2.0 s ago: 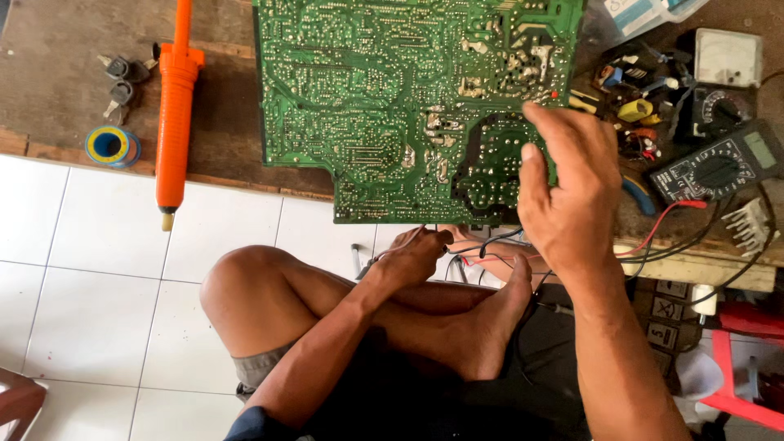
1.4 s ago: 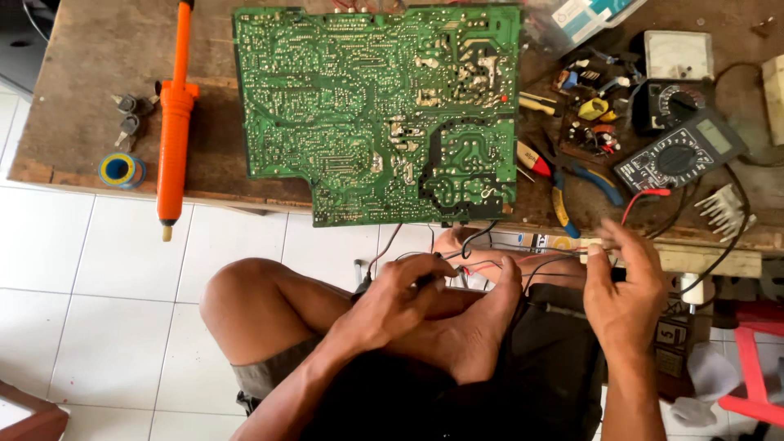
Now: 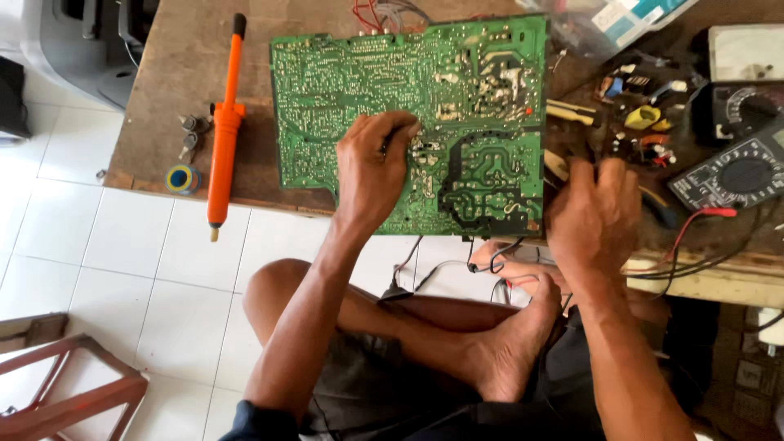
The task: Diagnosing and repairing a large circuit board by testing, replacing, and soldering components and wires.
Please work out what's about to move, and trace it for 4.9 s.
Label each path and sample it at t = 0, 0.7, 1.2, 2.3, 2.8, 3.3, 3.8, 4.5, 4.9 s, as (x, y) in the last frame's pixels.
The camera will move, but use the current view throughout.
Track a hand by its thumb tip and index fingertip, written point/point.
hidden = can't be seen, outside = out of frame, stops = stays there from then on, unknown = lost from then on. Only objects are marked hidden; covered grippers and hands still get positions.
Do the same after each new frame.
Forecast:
left hand: (416, 127)/(415, 125) (417, 124)/(419, 123) (423, 122)/(425, 126) (431, 126)/(431, 128) stops

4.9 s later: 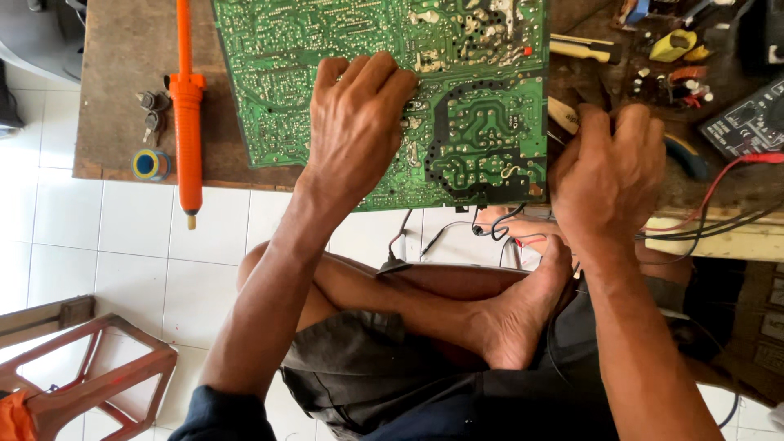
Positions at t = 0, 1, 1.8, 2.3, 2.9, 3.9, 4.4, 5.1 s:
small silver electronic component: hidden hidden hidden hidden hidden (427, 179) (409, 80) (398, 84)
left hand: (394, 77)/(404, 88) (401, 74)/(406, 85) (389, 83)/(408, 83) (394, 80)/(401, 86) (391, 77)/(401, 88) (427, 178)/(418, 159) (196, 117)/(168, 110) (210, 119)/(189, 106)
right hand: (588, 130)/(586, 122) (587, 128)/(584, 116) (587, 130)/(585, 119) (584, 131)/(582, 122) (586, 129)/(584, 123) (433, 187)/(426, 168) (414, 77)/(410, 73) (403, 77)/(398, 69)

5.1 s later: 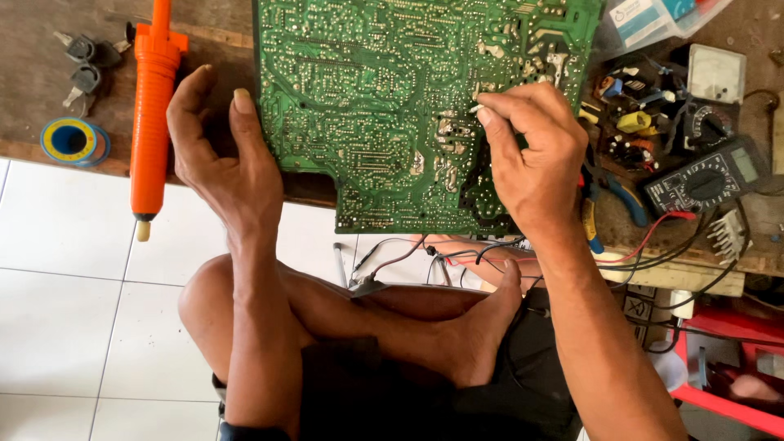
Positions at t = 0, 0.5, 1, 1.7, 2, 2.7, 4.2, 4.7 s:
small silver electronic component: (477, 109) (476, 110) (517, 111) (473, 103) (469, 103) (467, 103) (497, 119) (472, 204)
left hand: (235, 97)/(206, 73) (237, 98)/(208, 75) (231, 98)/(196, 73) (235, 100)/(201, 75) (235, 102)/(200, 76) (235, 102)/(200, 75) (233, 101)/(195, 79) (460, 197)/(465, 199)
right hand: (485, 103)/(480, 95) (486, 106)/(482, 104) (528, 116)/(525, 101) (486, 106)/(482, 103) (483, 103)/(484, 105) (483, 103)/(484, 108) (499, 116)/(494, 114) (473, 192)/(473, 181)

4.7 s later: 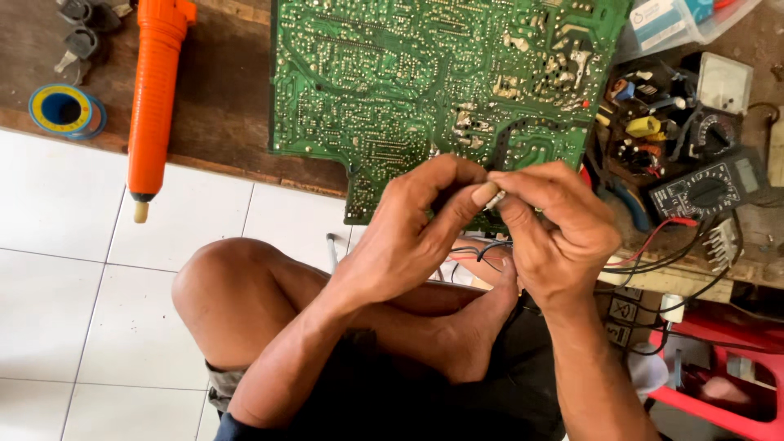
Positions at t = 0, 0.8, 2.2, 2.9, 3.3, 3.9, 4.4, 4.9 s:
small silver electronic component: (495, 200) hidden (432, 147) (431, 146) (431, 145) (434, 143) hidden hidden
left hand: (487, 192)/(488, 194) (471, 185)/(469, 194) (441, 149)/(438, 134) (440, 150)/(436, 132) (441, 150)/(436, 131) (441, 148)/(437, 130) (480, 183)/(484, 174) (497, 211)/(499, 217)
right hand: (496, 188)/(496, 176) (494, 190)/(488, 187) (508, 104)/(506, 108) (503, 106)/(501, 111) (500, 100)/(505, 108) (498, 97)/(498, 107) (496, 183)/(493, 176) (510, 219)/(506, 212)

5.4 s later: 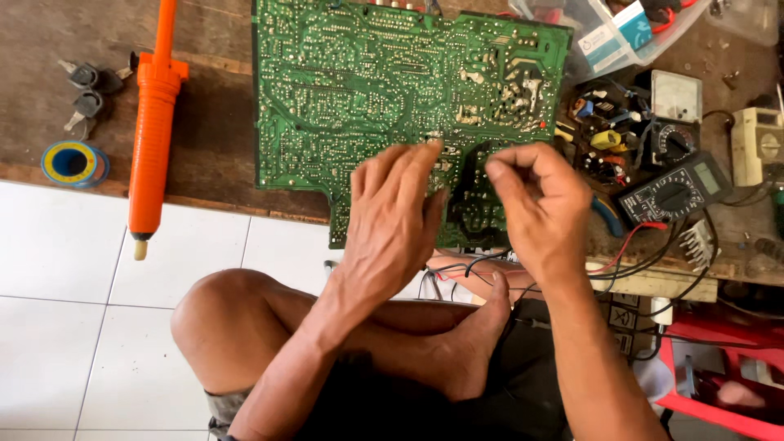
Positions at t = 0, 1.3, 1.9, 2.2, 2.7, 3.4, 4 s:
left hand: (443, 189)/(439, 144) (432, 178)/(429, 137) (430, 177)/(429, 136) (431, 176)/(429, 136) (433, 176)/(431, 137) (431, 178)/(428, 138) (477, 231)/(495, 207)
right hand: (496, 163)/(493, 161) (485, 126)/(484, 125) (470, 122)/(469, 126) (469, 123)/(468, 124) (470, 119)/(469, 140) (471, 127)/(469, 130) (495, 220)/(513, 192)

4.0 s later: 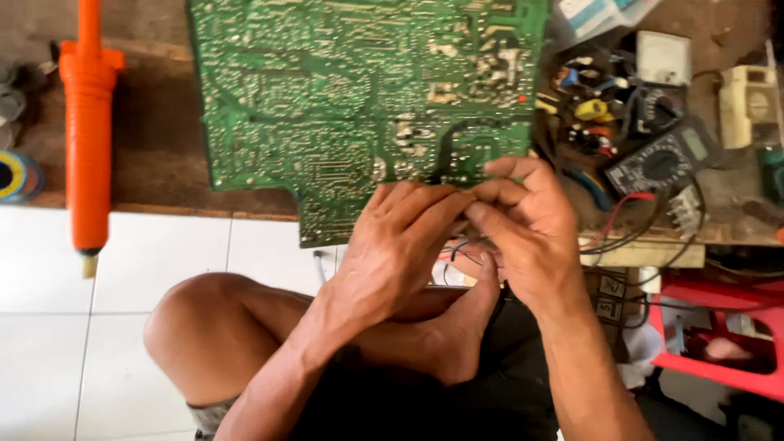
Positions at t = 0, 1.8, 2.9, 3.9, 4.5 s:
left hand: (453, 220)/(471, 192) (422, 109)/(409, 105) (419, 103)/(404, 97) (411, 102)/(400, 101) (410, 101)/(398, 101)
right hand: (472, 206)/(490, 174) (755, 267)/(730, 274) (562, 180)/(555, 166) stops

